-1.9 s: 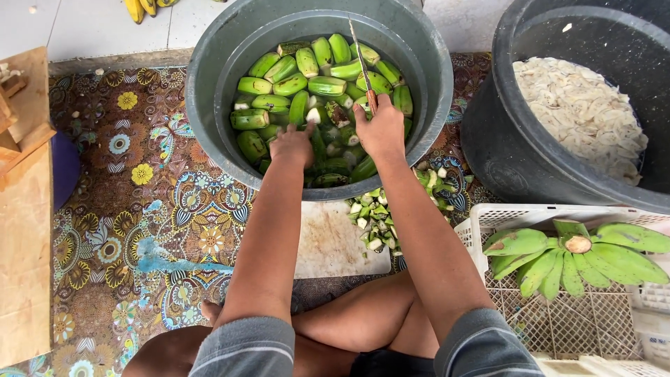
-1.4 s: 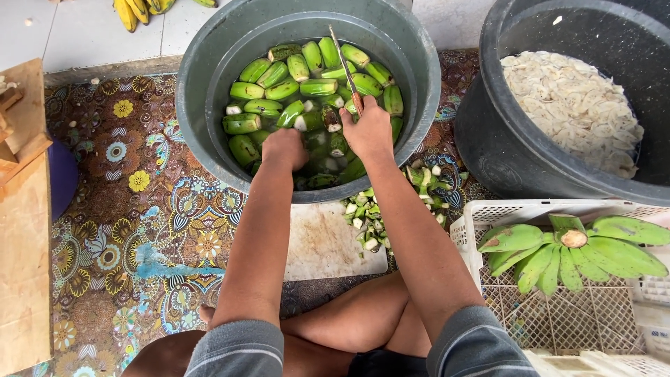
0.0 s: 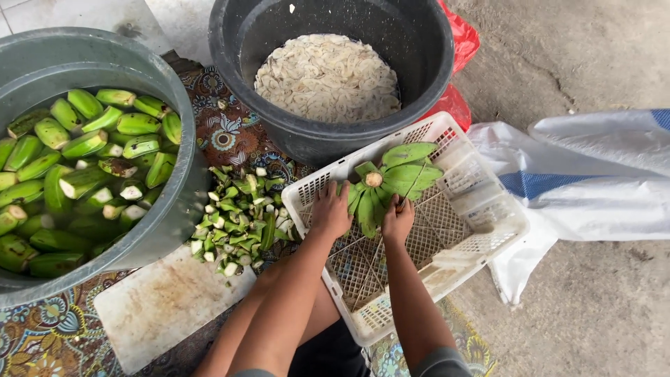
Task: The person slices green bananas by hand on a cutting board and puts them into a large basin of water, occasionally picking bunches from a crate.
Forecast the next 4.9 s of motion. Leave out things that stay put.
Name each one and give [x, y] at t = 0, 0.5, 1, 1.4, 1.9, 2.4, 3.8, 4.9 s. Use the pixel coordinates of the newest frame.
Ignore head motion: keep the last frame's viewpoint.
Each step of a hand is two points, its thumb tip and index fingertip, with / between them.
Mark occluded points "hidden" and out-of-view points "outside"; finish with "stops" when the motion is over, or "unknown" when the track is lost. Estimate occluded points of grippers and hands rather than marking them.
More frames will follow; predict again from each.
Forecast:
knife with wooden handle: [412, 186] [420, 194] [370, 194] [337, 195] [339, 196] [330, 200] [342, 195] [316, 240]
bunch of green bananas: [389, 183] [386, 218] [388, 200] [372, 197] [370, 197] [368, 200] [372, 195] [355, 198]
left hand: [353, 222]/[344, 188] [363, 259]/[354, 234] [352, 238]/[349, 213] [347, 232]/[335, 228] [351, 235]/[337, 222] [348, 219]/[333, 227] [338, 221]/[330, 223] [158, 309]/[155, 290]
right hand: [400, 199]/[395, 213] [412, 209]/[414, 221] [373, 204]/[373, 190] [352, 189]/[353, 193] [351, 192]/[352, 195] [345, 195]/[348, 197] [347, 217]/[355, 197] [297, 239]/[312, 232]

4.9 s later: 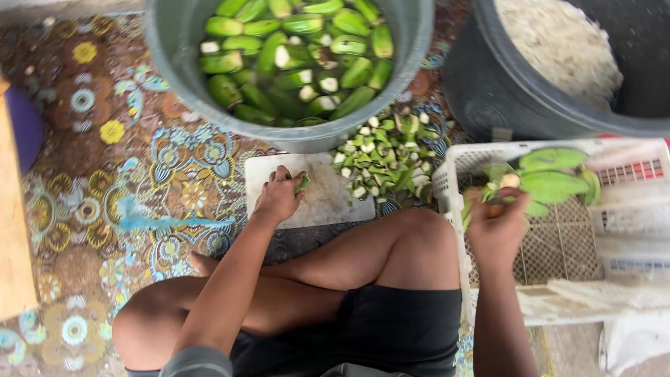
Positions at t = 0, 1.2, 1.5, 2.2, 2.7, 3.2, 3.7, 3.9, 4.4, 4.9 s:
knife with wooden handle: [495, 205] [294, 173] [299, 173] [290, 179] [293, 187] stops
bunch of green bananas: [536, 183] [518, 190] stops
green banana: [300, 183] [272, 208] [272, 208] [276, 191] stops
left hand: [303, 194]/[305, 177] [361, 239]/[334, 236] [308, 201]/[301, 201] [280, 201]/[270, 186] stops
right hand: [474, 195]/[495, 195] [314, 189]/[319, 182] [321, 193]/[323, 188] [302, 200]/[310, 202] [302, 203]/[309, 207] stops

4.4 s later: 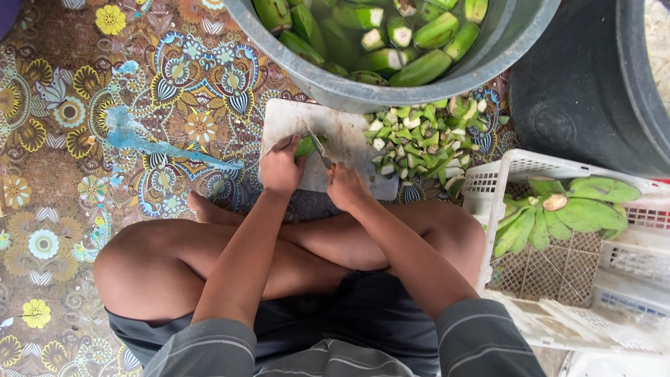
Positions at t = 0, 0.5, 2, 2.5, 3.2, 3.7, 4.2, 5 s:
knife with wooden handle: [318, 148] [316, 149] [366, 153] [324, 158] [321, 155] [320, 156] [317, 148] [314, 148]
left hand: [300, 160]/[297, 139] [301, 161]/[296, 139] [295, 153]/[274, 149] [304, 165]/[303, 149] [303, 166]/[302, 147] [304, 167]/[302, 148] [304, 165]/[302, 146] [303, 163]/[298, 143]
right hand: [327, 171]/[334, 178] [324, 173]/[331, 179] [366, 175]/[382, 178] [332, 182]/[335, 187] [328, 181]/[331, 186] [323, 183]/[334, 179] [323, 176]/[330, 176] [322, 170]/[327, 174]

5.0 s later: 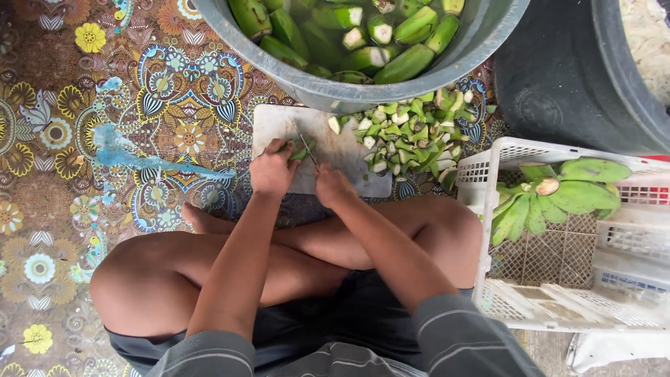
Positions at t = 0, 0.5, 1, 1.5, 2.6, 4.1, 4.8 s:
knife with wooden handle: [308, 148] [331, 159] [458, 127] outside outside hidden [613, 209]
green banana: [295, 153] [292, 148] [285, 143] [315, 20] hidden hidden hidden
left hand: [297, 163]/[291, 144] [297, 155]/[287, 138] [293, 158]/[274, 120] [340, 49]/outside [313, 47]/[308, 40] [508, 216]/[508, 186] [528, 217]/[512, 183]
right hand: [317, 169]/[322, 173] [351, 178]/[361, 179] [462, 162]/[481, 167] outside outside [580, 211]/[578, 221] [576, 210]/[571, 219]

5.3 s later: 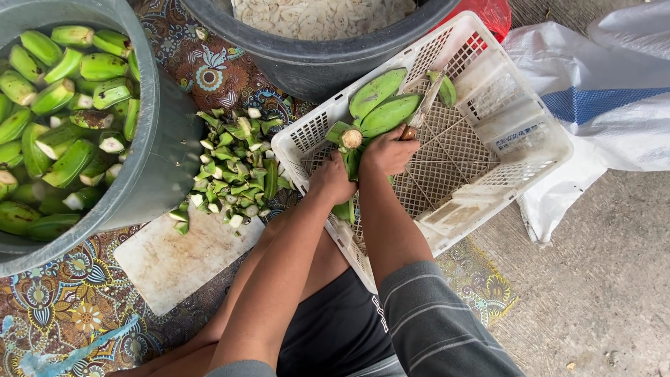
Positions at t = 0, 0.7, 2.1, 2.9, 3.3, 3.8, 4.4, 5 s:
knife with wooden handle: [423, 107] [423, 110] [221, 199] [148, 263] [143, 269] [144, 269] [148, 265] [147, 264]
bunch of green bananas: [372, 124] [376, 119] [352, 146] stops
green banana: [343, 205] [328, 194] [161, 269] [153, 266] [144, 273] stops
left hand: [355, 182]/[334, 157] [313, 221]/[323, 184] [166, 277]/[154, 270] [159, 272]/[146, 264] [152, 276]/[136, 270] stops
right hand: [403, 126]/[408, 140] [405, 128]/[407, 138] [231, 223]/[255, 209] [171, 280]/[181, 274] stops

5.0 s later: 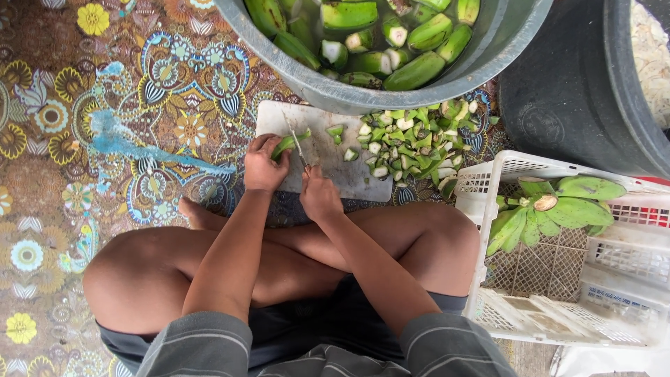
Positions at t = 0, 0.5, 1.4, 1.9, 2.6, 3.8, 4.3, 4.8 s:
knife with wooden handle: [296, 143] [299, 150] [298, 156] [361, 157] [311, 161] [306, 157] stops
left hand: [287, 151]/[281, 141] [286, 150]/[281, 139] [281, 147]/[272, 137] [270, 149]/[240, 148] [288, 164]/[281, 147] [292, 165]/[286, 142] stops
right hand: [305, 175]/[311, 178] [308, 180]/[314, 182] [306, 175]/[316, 172] [361, 185]/[374, 179] [317, 191]/[324, 193] [315, 186]/[323, 182] [311, 177]/[318, 177] [313, 177]/[319, 178]

